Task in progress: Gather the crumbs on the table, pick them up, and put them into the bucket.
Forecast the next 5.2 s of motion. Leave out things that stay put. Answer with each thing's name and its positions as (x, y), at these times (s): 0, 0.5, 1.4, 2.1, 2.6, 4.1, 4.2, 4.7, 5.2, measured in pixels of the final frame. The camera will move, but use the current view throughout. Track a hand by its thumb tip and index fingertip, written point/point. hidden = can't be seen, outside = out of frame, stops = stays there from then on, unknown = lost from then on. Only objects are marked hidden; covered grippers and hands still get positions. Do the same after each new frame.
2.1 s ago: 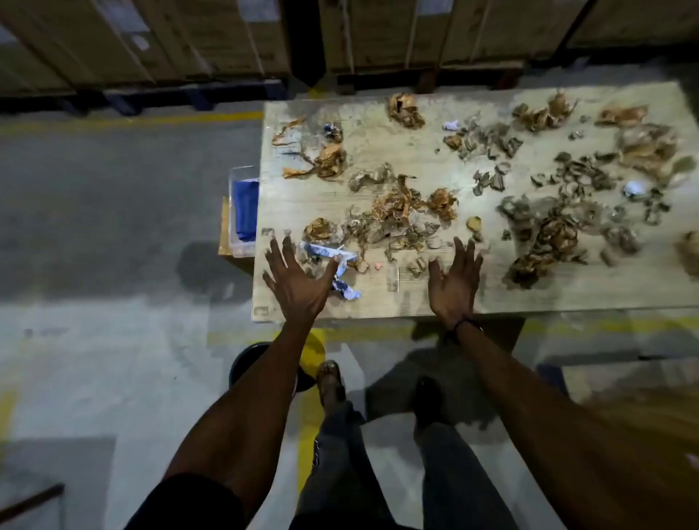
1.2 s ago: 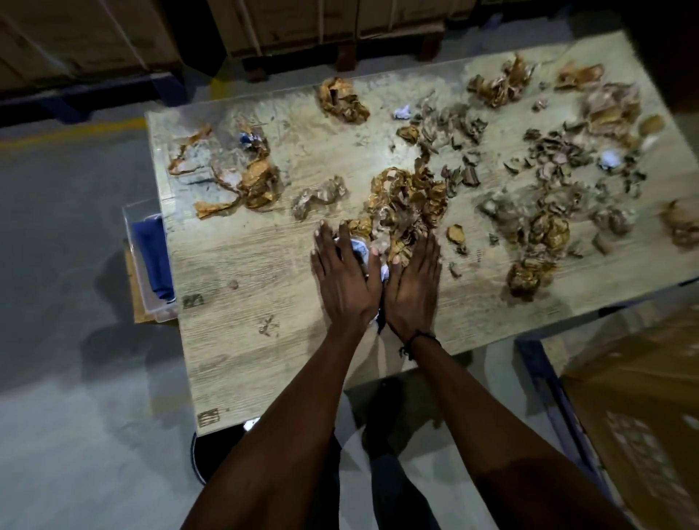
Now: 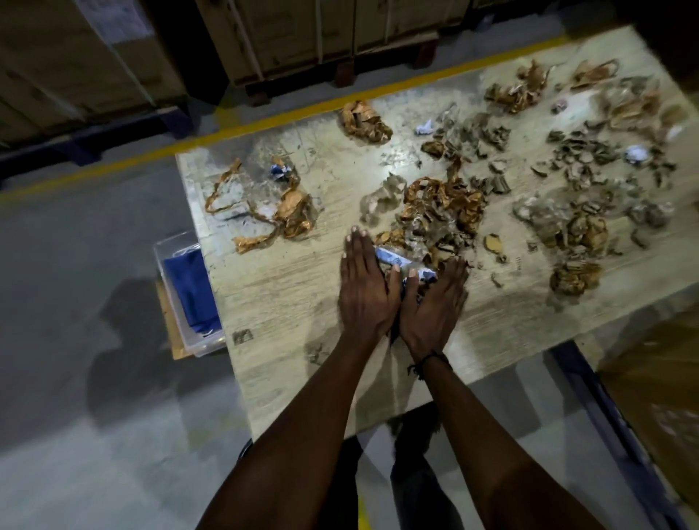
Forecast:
crumpled tape, paper and plastic scraps: (430, 224) (428, 217) (426, 220) (438, 220) (464, 214) (485, 204) (483, 204) (479, 203) (493, 207)
left hand: (391, 263)/(359, 234) (298, 198)/(260, 171) (332, 191)/(303, 177) (386, 246)/(353, 220) (456, 242)/(430, 211) (450, 194)/(427, 169) (440, 187)/(420, 163) (412, 126)/(391, 117) (455, 158)/(438, 139)
right hand: (417, 272)/(456, 261) (427, 254)/(469, 245) (426, 254)/(467, 243) (473, 258)/(499, 238) (546, 246)/(557, 236) (534, 211)/(542, 195) (542, 208)/(545, 195) (539, 197)/(549, 181) (549, 193)/(560, 182)

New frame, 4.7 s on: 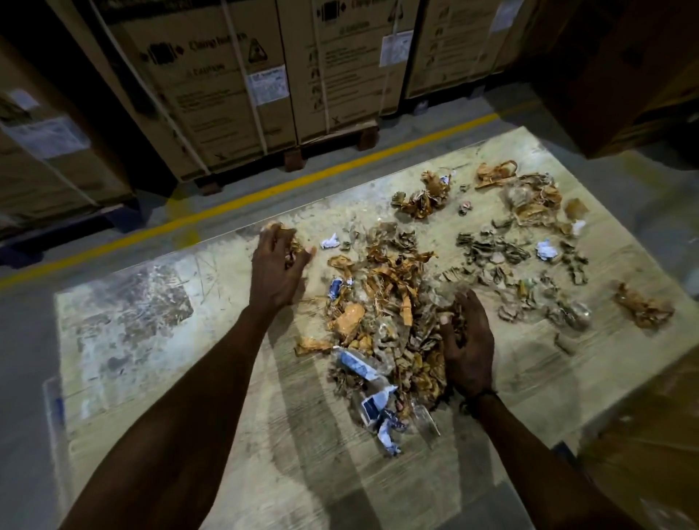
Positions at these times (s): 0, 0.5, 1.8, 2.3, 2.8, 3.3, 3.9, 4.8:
crumpled tape, paper and plastic scraps: (388, 322) (398, 331) (413, 309) (410, 309) (414, 300) (411, 307) (421, 309) (430, 298)
left hand: (308, 248)/(293, 235) (348, 285)/(336, 259) (409, 368)/(370, 349) (462, 428)/(420, 388) (450, 378)/(421, 332) (489, 386)/(486, 357) (503, 361)/(482, 335) (408, 344)/(372, 331)
right hand: (445, 315)/(458, 292) (453, 313)/(468, 293) (442, 355)/(465, 324) (488, 375)/(505, 343) (507, 349)/(518, 320) (556, 313)/(564, 293) (628, 295)/(630, 274) (543, 291)/(545, 268)

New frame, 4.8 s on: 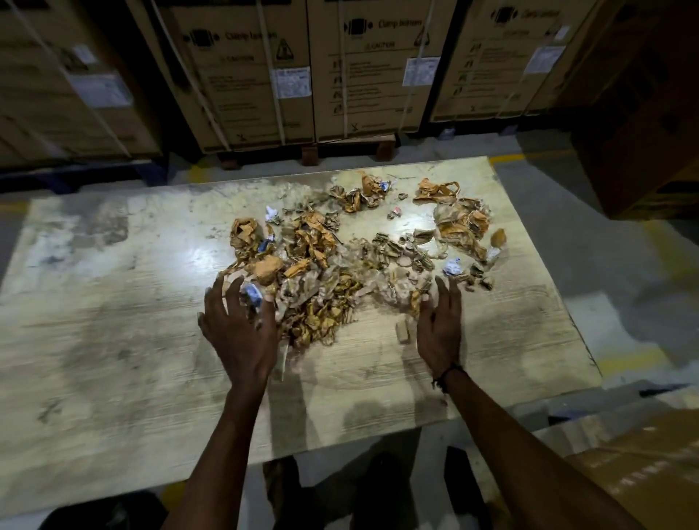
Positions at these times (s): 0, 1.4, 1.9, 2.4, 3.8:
crumpled tape, paper and plastic scraps: (311, 273) (316, 278) (324, 276) (322, 277) (315, 289)
left hand: (264, 300)/(238, 280) (276, 238)/(277, 225) (283, 183)/(282, 171) (285, 207)/(297, 196) (274, 229)/(281, 211)
right hand: (426, 299)/(438, 280) (353, 241)/(357, 231) (357, 175)/(365, 174) (349, 197)/(342, 192) (374, 212)/(364, 204)

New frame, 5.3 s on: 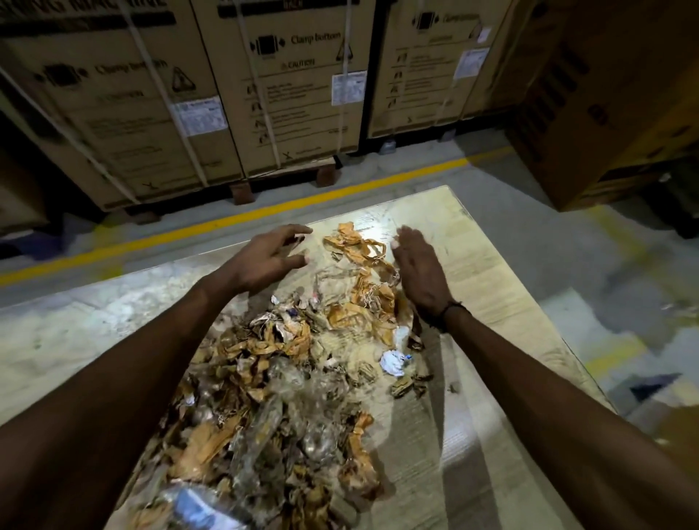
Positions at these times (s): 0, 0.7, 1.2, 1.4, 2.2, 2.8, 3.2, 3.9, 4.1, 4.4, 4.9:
crumpled tape, paper and plastic scraps: (278, 399) (273, 402) (265, 413) (257, 422) (262, 436) (240, 459) (234, 450) (229, 452) (234, 465) (241, 436) (239, 428)
left hand: (306, 258)/(312, 230) (264, 282)/(281, 273) (190, 282)/(202, 272) (188, 311)/(189, 283) (142, 385)/(149, 344) (110, 520)/(98, 462) (165, 520)/(136, 467) outside/(142, 506) outside/(79, 503) (164, 489)/(146, 438) (160, 415)/(148, 368)
right hand: (393, 246)/(402, 230) (337, 268)/(328, 261) (300, 284)/(295, 271) (290, 285)/(285, 274) (379, 340)/(377, 312) (380, 449)/(387, 406) (308, 473)/(341, 424) (295, 498)/(348, 444) (343, 456)/(386, 414) (304, 452)/(331, 394) (300, 385)/(316, 339)

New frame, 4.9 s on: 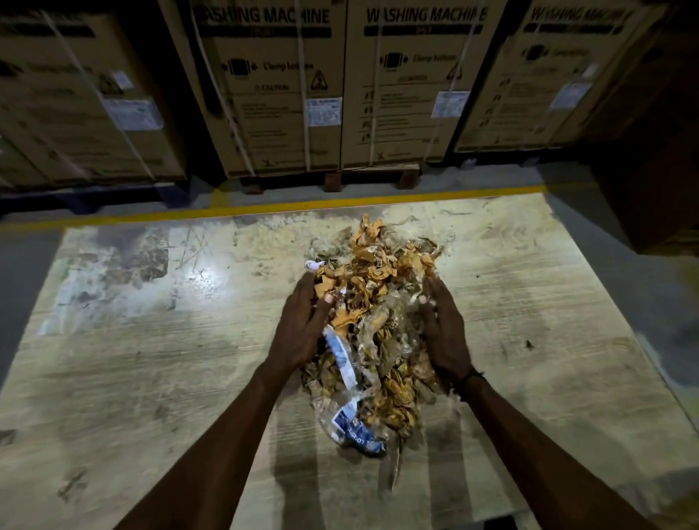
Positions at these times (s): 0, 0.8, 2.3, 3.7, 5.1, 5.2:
crumpled tape, paper and plastic scraps: (371, 322) (372, 325) (374, 334) (363, 345) (375, 330) (378, 333)
left hand: (328, 296)/(313, 270) (342, 226)/(335, 212) (317, 345)/(295, 317) (361, 417)/(333, 375) (378, 335)/(370, 309) (373, 333)/(370, 307)
right hand: (424, 299)/(431, 278) (409, 234)/(409, 231) (425, 345)/(445, 324) (434, 417)/(441, 385) (404, 314)/(389, 305) (408, 311)/(389, 303)

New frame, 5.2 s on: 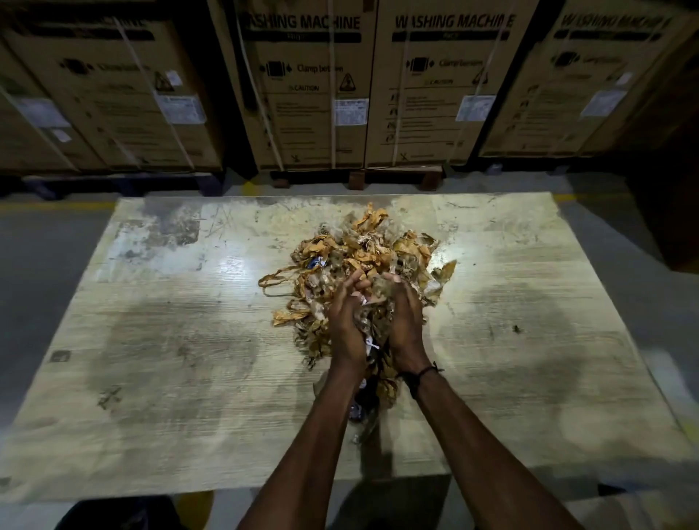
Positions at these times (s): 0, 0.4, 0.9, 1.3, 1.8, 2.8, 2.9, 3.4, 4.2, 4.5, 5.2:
crumpled tape, paper and plastic scraps: (368, 297) (365, 284) (354, 275) (358, 268) (369, 260) (365, 241) (364, 242) (365, 243) (355, 222) (367, 219) (371, 228)
left hand: (361, 294)/(363, 275) (358, 276)/(366, 264) (354, 273)/(352, 257) (354, 270)/(345, 240) (375, 257)/(362, 232) (371, 206)/(374, 223) (372, 211)/(372, 230) (390, 202)/(361, 203) (376, 177)/(349, 193) (355, 184)/(350, 173) (350, 181)/(344, 172)
right hand: (396, 279)/(381, 274) (376, 272)/(379, 277) (365, 266)/(356, 272) (375, 265)/(366, 273) (383, 251)/(360, 259) (382, 205)/(372, 210) (383, 213)/(375, 212) (381, 223)/(387, 228) (387, 182)/(349, 190) (423, 178)/(380, 194) (414, 212)/(392, 228)

